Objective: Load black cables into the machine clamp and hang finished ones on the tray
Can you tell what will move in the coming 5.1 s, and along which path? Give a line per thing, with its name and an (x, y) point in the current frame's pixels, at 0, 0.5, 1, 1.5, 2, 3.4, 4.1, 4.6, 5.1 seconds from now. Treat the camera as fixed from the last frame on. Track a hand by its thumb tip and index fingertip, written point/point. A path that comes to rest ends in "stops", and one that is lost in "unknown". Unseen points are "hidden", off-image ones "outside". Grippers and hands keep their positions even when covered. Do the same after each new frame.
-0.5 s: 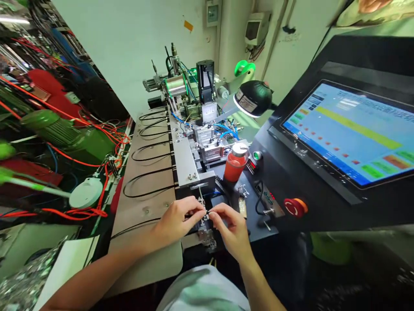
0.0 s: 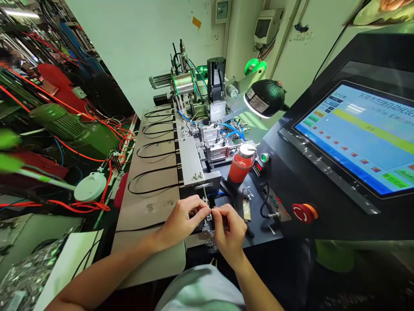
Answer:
black cable: (116, 232) (116, 236) (116, 236) (116, 236) (116, 235) (117, 222) (107, 227) (113, 223) (119, 219)
left hand: (210, 208)/(207, 217) (201, 201)/(201, 210) (202, 200)/(203, 209) (202, 201)/(202, 208) (202, 200)/(202, 207) (198, 204)/(198, 206) (173, 198)/(174, 202) unknown
right hand: (215, 211)/(212, 219) (223, 203)/(222, 213) (218, 199)/(218, 212) (214, 202)/(206, 202) (213, 197)/(213, 207) (217, 206)/(209, 209) (233, 212)/(224, 214) (233, 209)/(227, 207) (230, 210)/(225, 211)

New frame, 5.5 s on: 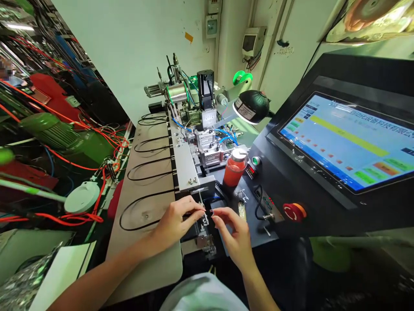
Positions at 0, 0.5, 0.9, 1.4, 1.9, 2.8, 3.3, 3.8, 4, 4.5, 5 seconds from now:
black cable: (120, 223) (129, 227) (124, 224) (122, 223) (122, 221) (121, 217) (124, 194) stops
black cable: hidden hidden hidden hidden hidden hidden hidden hidden outside (113, 236) (110, 244)
left hand: (205, 211)/(207, 215) (207, 216)/(207, 224) (199, 207)/(199, 215) (197, 206)/(198, 213) (198, 206)/(199, 211) (192, 208)/(193, 211) (141, 194)/(144, 197) (93, 217)/(91, 222) (105, 191)/(113, 190) (206, 217)/(208, 220) (208, 211)/(207, 219)
right hand: (215, 216)/(211, 215) (215, 217)/(214, 225) (222, 210)/(219, 217) (219, 207)/(218, 217) (206, 200)/(209, 212) (217, 206)/(209, 207) unknown

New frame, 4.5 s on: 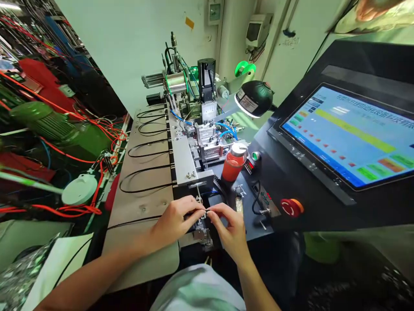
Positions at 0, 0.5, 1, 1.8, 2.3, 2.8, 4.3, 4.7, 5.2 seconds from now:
black cable: (107, 229) (103, 238) (100, 245) (102, 244) (105, 240) (106, 232) hidden (114, 218) (114, 216)
left hand: (203, 211)/(205, 214) (204, 205)/(203, 213) (194, 199)/(195, 209) (196, 198)/(196, 207) (194, 205)/(201, 203) (191, 203)/(190, 206) unknown
right hand: (210, 212)/(207, 217) (209, 207)/(206, 214) (219, 203)/(217, 211) (202, 195)/(206, 207) (203, 195)/(206, 206) (210, 203)/(201, 202) (224, 206)/(218, 207) (213, 210)/(210, 210) (207, 211)/(208, 220)

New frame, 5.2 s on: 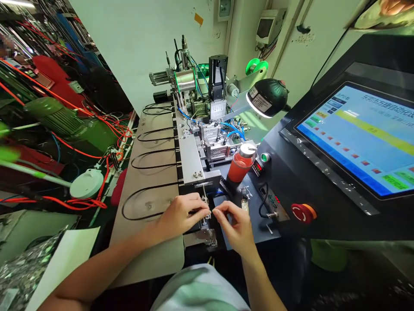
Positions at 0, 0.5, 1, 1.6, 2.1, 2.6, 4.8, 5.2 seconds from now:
black cable: (122, 213) (123, 214) (125, 212) (120, 207) (120, 204) (122, 208) hidden hidden
left hand: (209, 211)/(208, 217) (202, 200)/(202, 209) (201, 199)/(202, 208) (202, 199)/(201, 202) (198, 204)/(206, 204) (195, 202)/(194, 205) unknown
right hand: (214, 212)/(215, 221) (222, 205)/(219, 213) (221, 202)/(219, 212) (210, 195)/(213, 207) (214, 194)/(214, 206) (218, 203)/(213, 204) outside unknown

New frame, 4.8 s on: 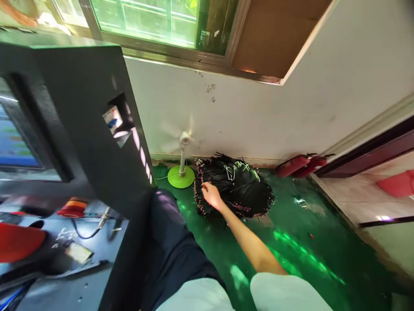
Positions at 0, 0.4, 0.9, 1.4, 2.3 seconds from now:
bundle of black cables: hidden hidden (251, 181) (275, 172) (146, 297)
white tie string: hidden hidden (245, 169) (266, 165) (181, 297)

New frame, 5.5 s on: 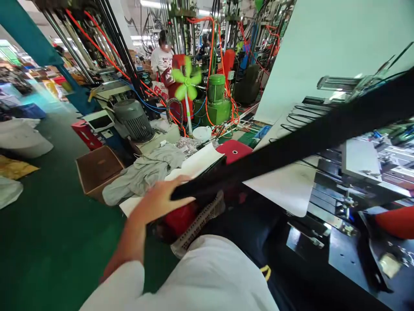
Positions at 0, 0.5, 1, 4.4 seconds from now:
bundle of black cables: (278, 154) (179, 174) (215, 187) hidden
white tie string: hidden (246, 111) (281, 204) hidden
left hand: (191, 202)/(193, 184) (151, 203)/(152, 199) unknown

